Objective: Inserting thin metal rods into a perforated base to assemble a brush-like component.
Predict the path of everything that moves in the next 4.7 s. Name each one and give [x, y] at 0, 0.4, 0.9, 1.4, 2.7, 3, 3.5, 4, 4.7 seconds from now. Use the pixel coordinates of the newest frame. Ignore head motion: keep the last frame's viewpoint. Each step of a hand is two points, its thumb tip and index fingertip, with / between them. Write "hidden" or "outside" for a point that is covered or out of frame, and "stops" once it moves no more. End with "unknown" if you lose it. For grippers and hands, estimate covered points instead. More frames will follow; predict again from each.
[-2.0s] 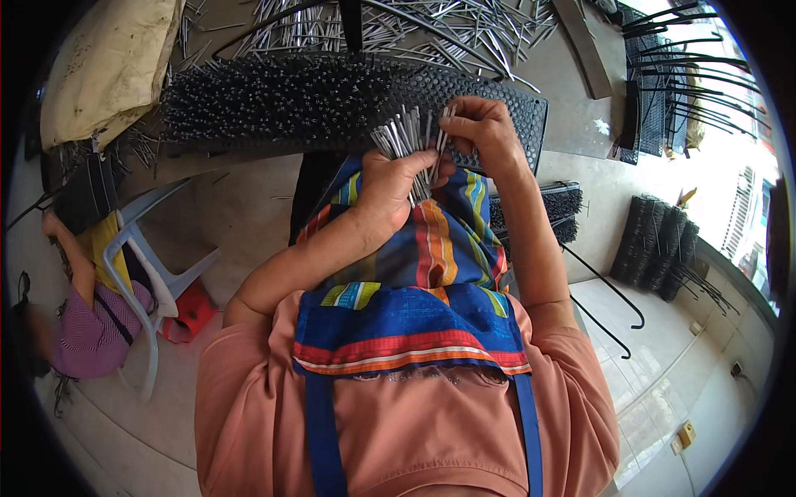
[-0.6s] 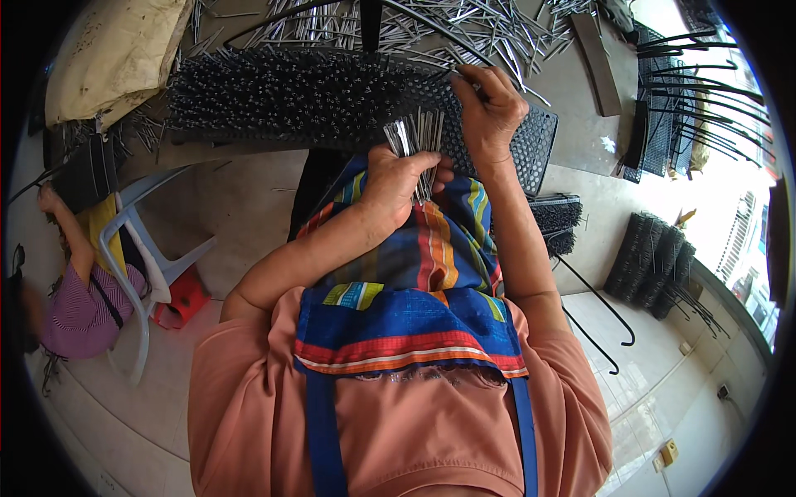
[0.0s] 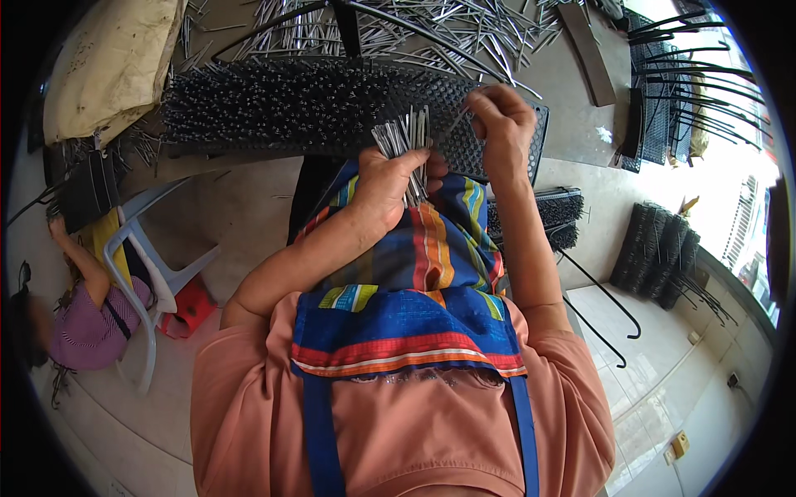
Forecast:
bundle of thin metal rods: [408, 144] [412, 143] [414, 146] [413, 146] [416, 165] [411, 180] [404, 162] [419, 156] [411, 188]
thin metal rod: [455, 123] [458, 80] hidden hidden hidden hidden hidden hidden hidden
thin metal rod: hidden hidden [440, 136] [466, 80] hidden hidden hidden hidden hidden
left hand: [430, 152]/[433, 144] [431, 152]/[436, 145] [439, 152]/[440, 142] [432, 151]/[438, 143] [436, 172]/[440, 165] [431, 188]/[436, 183] [423, 165]/[428, 157] [441, 162]/[444, 156] [426, 200]/[432, 200]
right hand: [467, 98]/[469, 99] [470, 78]/[473, 74] [446, 115]/[448, 109] [483, 81]/[487, 75] [467, 91]/[465, 82] [470, 82]/[469, 77] [478, 92]/[480, 89] [476, 104]/[480, 101] [515, 93]/[519, 92]

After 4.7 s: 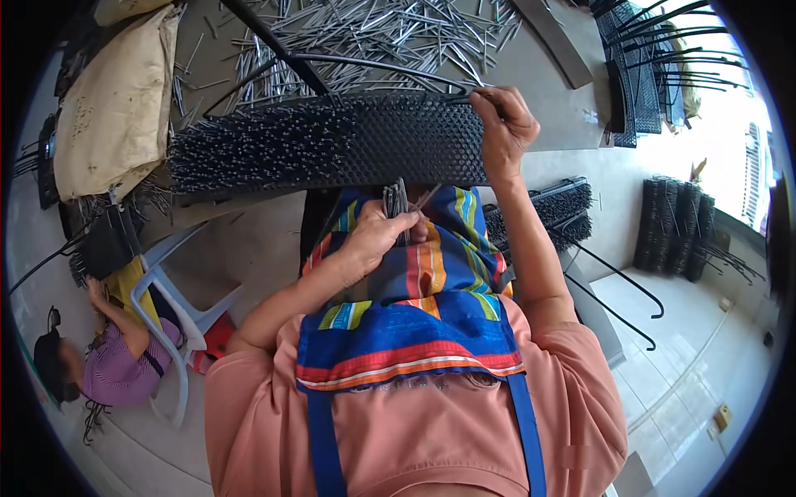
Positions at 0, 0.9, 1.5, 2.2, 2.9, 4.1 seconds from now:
bundle of thin metal rods: [399, 206] [400, 174] [403, 173] [402, 173] [414, 211] [411, 167]
left hand: [415, 215]/[422, 214] [418, 170]/[423, 167] [420, 167]/[425, 164] [421, 162]/[427, 160] [425, 228]/[435, 219] [431, 176]/[436, 169]
right hand: [477, 96]/[480, 94] [459, 100]/[460, 95] [447, 96]/[447, 89] [452, 117]/[457, 114] [481, 96]/[482, 93] [459, 92]/[458, 83]

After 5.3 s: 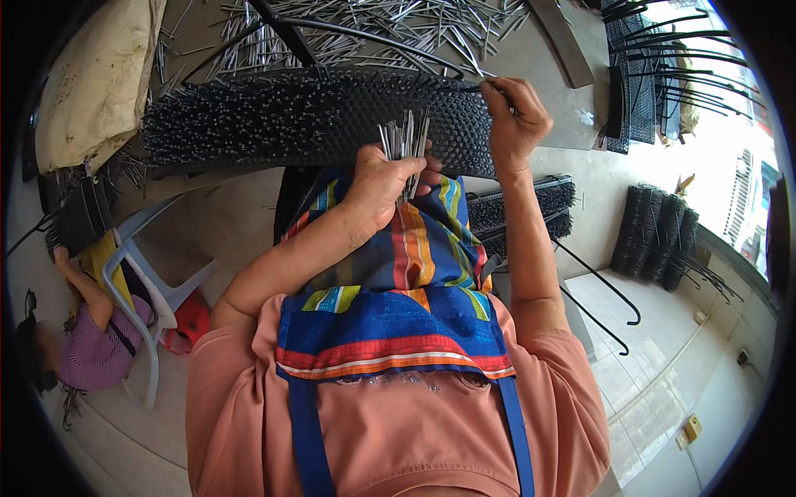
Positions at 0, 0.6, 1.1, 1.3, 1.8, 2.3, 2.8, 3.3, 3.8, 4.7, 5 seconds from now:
bundle of thin metal rods: [407, 149] [409, 149] [409, 157] [414, 172] [414, 156] [427, 151] [416, 198] [421, 160] [428, 143] [440, 148] [411, 158]
thin metal rod: hidden hidden [490, 118] [488, 97] [480, 89] hidden hidden hidden hidden hidden hidden
thin metal rod: hidden hidden hidden hidden hidden hidden hidden hidden hidden [466, 156] [517, 126]
left hand: [425, 160]/[429, 147] [431, 157]/[436, 153] [426, 169]/[436, 162] [426, 183]/[437, 172] [434, 167]/[441, 163] [449, 161]/[454, 152] [428, 207]/[438, 199] [437, 172]/[440, 168] [447, 152]/[449, 147] [456, 149]/[460, 150] [431, 167]/[438, 166]
right hand: [486, 86]/[492, 83] [471, 105]/[472, 102] [503, 110]/[504, 109] [511, 95]/[513, 93] [493, 95]/[499, 89] [470, 122]/[475, 123] [523, 98]/[526, 97] [506, 97]/[509, 93] [510, 95]/[508, 81] [482, 130]/[483, 136] [539, 120]/[534, 119]

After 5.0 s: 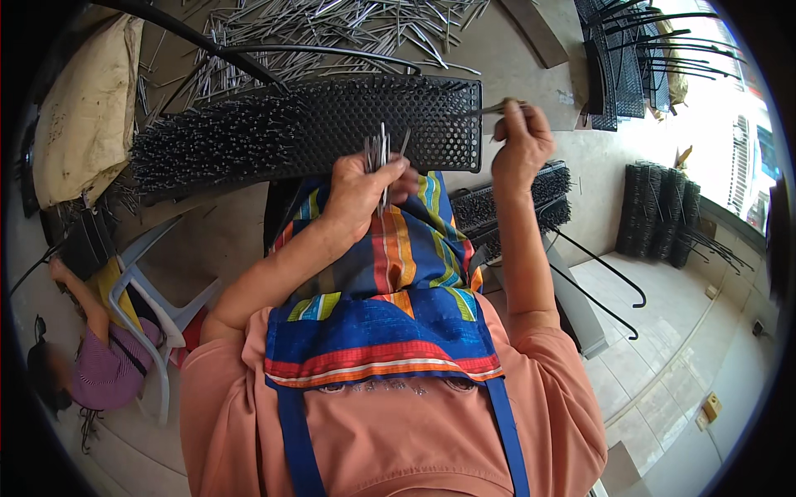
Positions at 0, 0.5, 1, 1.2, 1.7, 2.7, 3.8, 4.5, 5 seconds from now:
bundle of thin metal rods: [378, 159] [372, 184] [369, 181] [368, 174] [374, 171] [327, 174] [326, 170] stops
thin metal rod: [483, 112] [471, 86] [468, 83] [474, 87] hidden hidden hidden hidden hidden
thin metal rod: hidden hidden hidden hidden hidden hidden hidden [354, 159] [340, 86]
left hand: [399, 165]/[406, 164] [384, 197]/[395, 182] [382, 190]/[388, 175] [383, 185]/[390, 171] [387, 180]/[398, 170] [344, 181]/[348, 167] [342, 176]/[343, 165] [347, 168]/[352, 157] [345, 169]/[349, 159]
right hand: [505, 102]/[499, 103] [488, 88]/[490, 85] [484, 88]/[487, 83] [493, 80]/[494, 75] [420, 136]/[419, 135] [347, 78]/[346, 73] [328, 86]/[328, 76] [354, 126]/[354, 125] [359, 84]/[359, 78]

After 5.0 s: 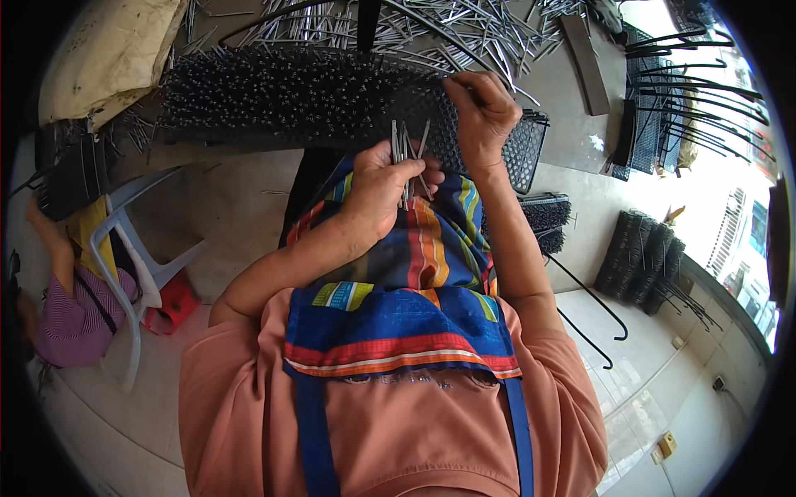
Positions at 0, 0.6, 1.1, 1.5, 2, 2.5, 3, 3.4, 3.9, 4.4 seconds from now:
bundle of thin metal rods: [404, 152] [405, 145] [411, 146] [415, 142] [418, 145] [417, 139] [422, 142] [438, 133] hidden hidden
thin metal rod: hidden hidden [461, 125] [470, 83] hidden hidden hidden hidden hidden hidden
thin metal rod: hidden hidden hidden hidden hidden [461, 125] [466, 87] hidden hidden hidden
left hand: [420, 159]/[425, 151] [421, 149]/[428, 139] [429, 151]/[440, 146] [420, 153]/[433, 143] [426, 152]/[434, 143] [428, 142]/[442, 141] [429, 144]/[442, 141] [443, 138]/[457, 134] [459, 139]/[460, 141] [452, 172]/[464, 159]
right hand: [456, 83]/[459, 78] [444, 86]/[440, 70] [482, 106]/[482, 106] [485, 85]/[492, 83] [460, 83]/[467, 78] [479, 105]/[478, 106] [483, 95]/[487, 87] [484, 93]/[486, 83] [521, 103]/[522, 102] [495, 102]/[500, 95]

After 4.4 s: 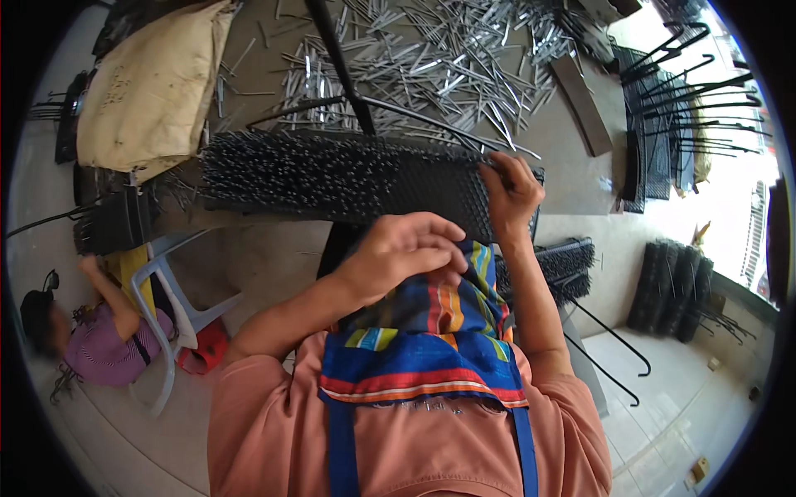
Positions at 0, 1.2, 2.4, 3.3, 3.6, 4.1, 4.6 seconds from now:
large bundle of thin metal rods: hidden [361, 55] outside [433, 58] [309, 4] [230, 97] [386, 258]
left hand: [440, 244]/[452, 230] [338, 64]/[337, 55] outside [399, 61]/[409, 47] outside/[335, 1] [248, 78]/[254, 52] [408, 280]/[418, 250]
right hand: [487, 167]/[491, 161] [443, 122]/[434, 109] [465, 18]/[437, 30] [498, 62]/[496, 52] [511, 145]/[511, 124] [484, 162]/[484, 150] [485, 161]/[484, 150]

